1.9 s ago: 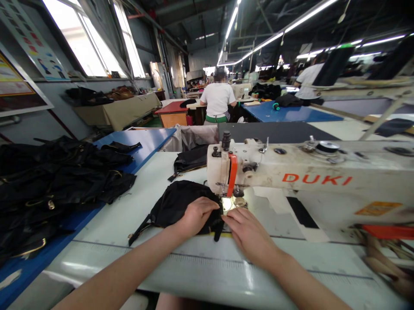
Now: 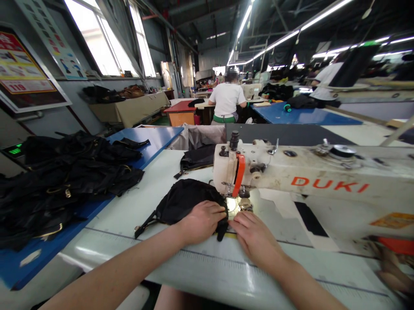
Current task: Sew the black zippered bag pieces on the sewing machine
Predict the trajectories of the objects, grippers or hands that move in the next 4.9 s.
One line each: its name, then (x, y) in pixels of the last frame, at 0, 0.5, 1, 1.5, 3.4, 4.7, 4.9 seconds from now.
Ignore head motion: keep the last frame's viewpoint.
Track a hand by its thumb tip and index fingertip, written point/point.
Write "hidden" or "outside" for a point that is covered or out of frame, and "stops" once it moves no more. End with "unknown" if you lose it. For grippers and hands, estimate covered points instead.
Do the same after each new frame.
right hand: (236, 230)/(227, 227) (234, 219)/(227, 216) (232, 217)/(226, 214) (231, 217)/(225, 213) unknown

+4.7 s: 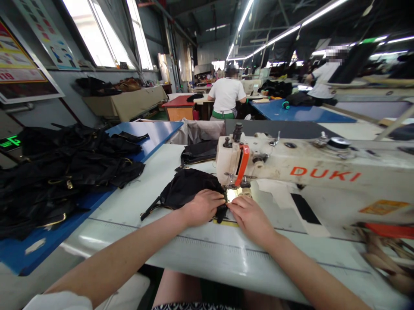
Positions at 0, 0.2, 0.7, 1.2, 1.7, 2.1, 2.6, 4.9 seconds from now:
black zippered bag piece: (188, 189) (187, 188) (190, 185) (190, 184) (173, 206) (175, 235) (145, 264) hidden
left hand: (217, 206)/(227, 204) (217, 206)/(226, 203) (218, 201)/(226, 198) (218, 196)/(225, 195) (202, 230)/(214, 226) (135, 225)/(139, 218) (107, 223)/(116, 218) unknown
right hand: (231, 209)/(226, 209) (231, 210)/(226, 209) (232, 207)/(228, 205) (235, 207)/(229, 204) (229, 218)/(221, 214) (202, 246)/(199, 243) unknown

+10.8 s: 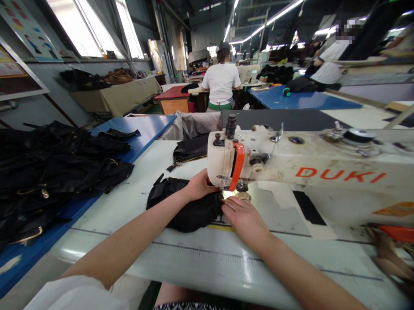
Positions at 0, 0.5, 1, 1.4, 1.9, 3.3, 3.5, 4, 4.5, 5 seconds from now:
left hand: (219, 189)/(218, 176) (218, 190)/(218, 179) (216, 190)/(219, 177) (194, 196)/(195, 192) (191, 183)/(199, 180) (217, 206)/(220, 205) (214, 205)/(213, 204) (215, 206)/(214, 206) unknown
right hand: (225, 211)/(223, 212) (225, 211)/(221, 210) (225, 213)/(220, 212) (227, 212)/(220, 213) (226, 212)/(219, 210) (227, 215)/(219, 215) (226, 216)/(220, 217) stops

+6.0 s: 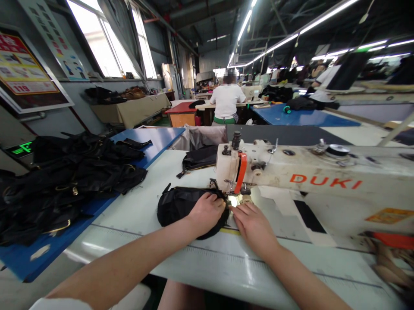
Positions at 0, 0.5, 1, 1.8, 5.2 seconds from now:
left hand: (221, 210)/(224, 207) (219, 213)/(226, 210) (218, 212)/(226, 209) (218, 204)/(227, 201) (7, 197)/(1, 194)

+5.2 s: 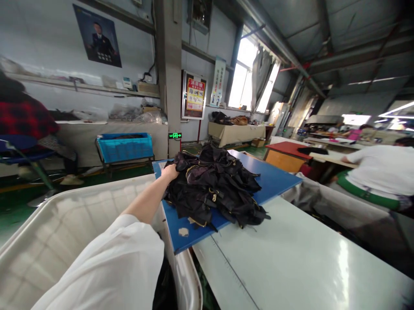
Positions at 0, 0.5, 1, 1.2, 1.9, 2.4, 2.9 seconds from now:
black zippered bag piece: (180, 164) (164, 127) outside hidden hidden hidden hidden
left hand: (180, 172)/(178, 168) (162, 130)/(159, 134) outside unknown

